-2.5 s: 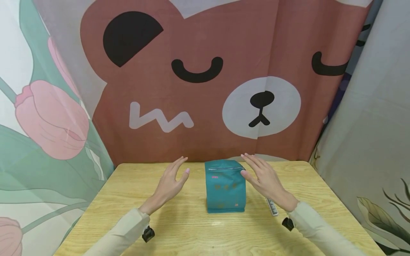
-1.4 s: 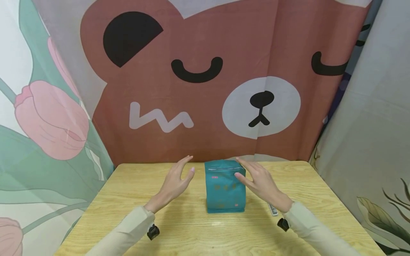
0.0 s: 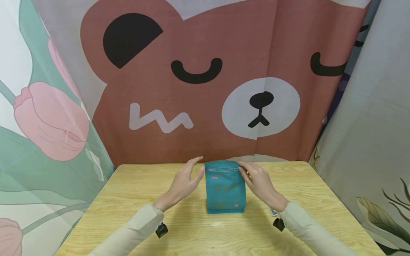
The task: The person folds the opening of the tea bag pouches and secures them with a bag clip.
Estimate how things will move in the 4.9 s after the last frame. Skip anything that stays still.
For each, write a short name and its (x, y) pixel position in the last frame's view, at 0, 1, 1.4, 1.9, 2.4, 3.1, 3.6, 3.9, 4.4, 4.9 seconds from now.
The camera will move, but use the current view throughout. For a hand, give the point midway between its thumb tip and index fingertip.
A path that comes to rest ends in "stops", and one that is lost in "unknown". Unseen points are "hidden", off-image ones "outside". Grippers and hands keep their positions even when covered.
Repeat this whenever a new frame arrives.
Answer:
left hand: (206, 162) (213, 165) (216, 164) (222, 163) (231, 162) (234, 163) stops

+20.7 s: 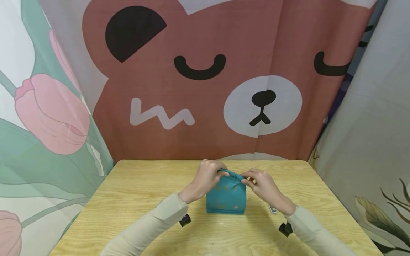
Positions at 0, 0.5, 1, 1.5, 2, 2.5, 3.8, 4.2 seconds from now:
right hand: (242, 180) (246, 181) (252, 184) (256, 186) (261, 188) (265, 188) (270, 193) (269, 194)

